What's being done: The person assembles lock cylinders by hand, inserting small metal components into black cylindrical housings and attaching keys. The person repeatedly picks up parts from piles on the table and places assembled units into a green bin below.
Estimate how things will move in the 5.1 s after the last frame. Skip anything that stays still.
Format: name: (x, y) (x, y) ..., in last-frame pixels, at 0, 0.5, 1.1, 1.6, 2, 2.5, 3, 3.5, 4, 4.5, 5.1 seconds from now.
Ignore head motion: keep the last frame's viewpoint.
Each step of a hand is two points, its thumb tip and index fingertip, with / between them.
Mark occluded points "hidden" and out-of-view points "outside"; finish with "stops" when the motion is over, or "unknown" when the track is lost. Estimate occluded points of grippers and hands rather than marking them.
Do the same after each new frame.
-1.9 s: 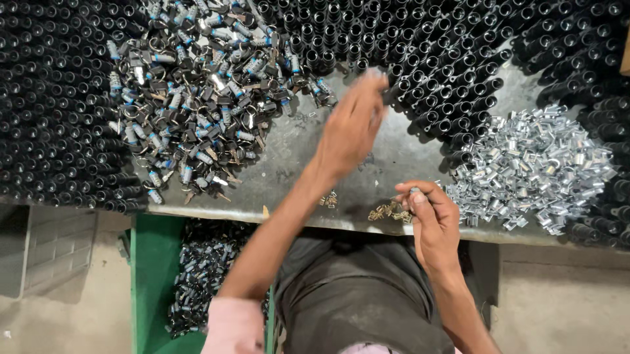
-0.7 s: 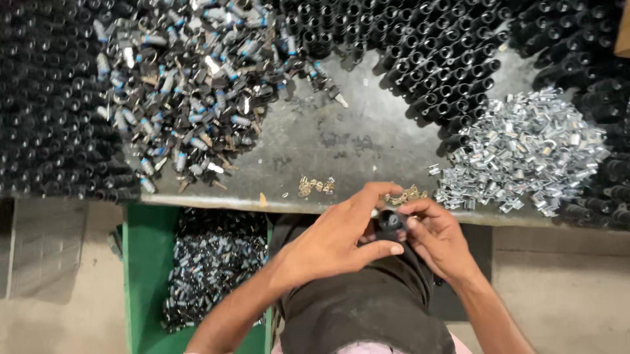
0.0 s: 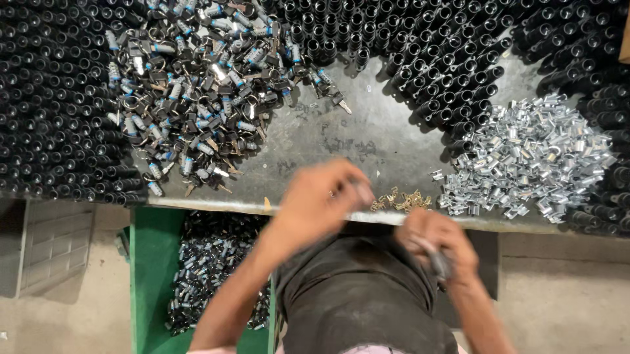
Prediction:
grey and blue lock core with keys: hidden (284, 97) (360, 205) (380, 199) (426, 188) (406, 178) (379, 190) hidden hidden hidden hidden
black cylindrical housing: (360, 60) (360, 60) (360, 60) (360, 60) (360, 60) (365, 52) (365, 186) (356, 214) hidden hidden hidden
grey and blue lock core with keys: hidden hidden hidden hidden hidden hidden hidden hidden hidden (293, 180) (359, 200)
left hand: (360, 193)/(358, 180) (291, 105)/(278, 99) (350, 209)/(356, 202) (371, 206)/(373, 203) (371, 65)/(353, 52) (375, 61)/(360, 48) (366, 189)/(383, 173) (356, 209)/(369, 194) (240, 139)/(242, 129) (286, 179)/(292, 179) (353, 205)/(352, 199)
right hand: (435, 238)/(434, 250) (379, 234)/(377, 214) (377, 215)/(382, 208) (386, 201)/(386, 192) (428, 191)/(416, 183) (407, 182)/(398, 171) (382, 194)/(383, 179) (370, 213)/(374, 204) (417, 251)/(414, 230) (374, 216)/(375, 209) (367, 205)/(374, 200)

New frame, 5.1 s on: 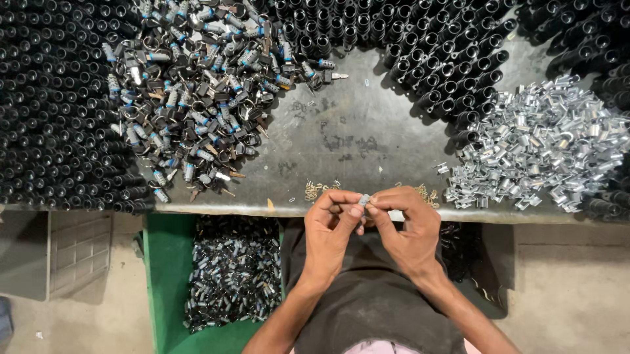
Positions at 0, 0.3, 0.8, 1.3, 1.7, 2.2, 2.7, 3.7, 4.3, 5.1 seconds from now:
grey and blue lock core with keys: (363, 202) (396, 203) (432, 188) (390, 203) (386, 205) hidden hidden hidden hidden hidden
black cylindrical housing: hidden hidden (385, 103) (377, 200) (374, 201) hidden hidden hidden hidden hidden
grey and blue lock core with keys: hidden hidden hidden hidden hidden hidden (342, 189) (392, 205) (446, 178) (398, 208)
black cylindrical housing: hidden hidden hidden hidden hidden hidden hidden hidden (416, 122) (386, 204)
left hand: (357, 208)/(357, 201) (381, 175)/(376, 174) (401, 111)/(394, 99) (377, 199)/(386, 188) (364, 208)/(379, 174) (271, 89)/(275, 81) (327, 181)/(347, 177) (386, 210)/(385, 204) (426, 132)/(421, 119) (381, 218)/(392, 192)
right hand: (371, 207)/(378, 202) (404, 200)/(395, 191) (433, 190)/(425, 175) (389, 208)/(393, 195) (374, 208)/(380, 197) (409, 249)/(407, 227) (385, 217)/(381, 208) (399, 209)/(402, 199) (452, 186)/(443, 170) (390, 213)/(396, 197)

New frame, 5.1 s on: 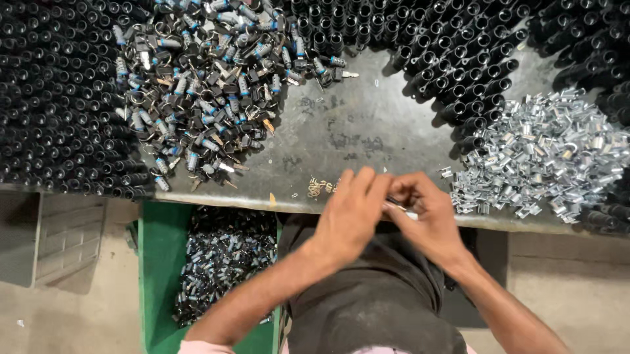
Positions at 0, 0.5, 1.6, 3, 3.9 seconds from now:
grey and blue lock core with keys: (337, 62) (329, 60) (337, 140) (422, 167) (399, 194)
black cylindrical housing: hidden hidden hidden (387, 115) (381, 192)
grey and blue lock core with keys: (333, 75) (333, 75) (334, 117) (328, 122) (328, 122)
left hand: (383, 214)/(395, 188) (319, 74)/(315, 66) (345, 147)/(337, 137) (396, 122)/(392, 103) (374, 186)/(387, 176)
right hand: (391, 210)/(397, 194) (399, 242)/(398, 222) (388, 197)/(390, 191) (428, 178)/(417, 159) (387, 194)/(396, 186)

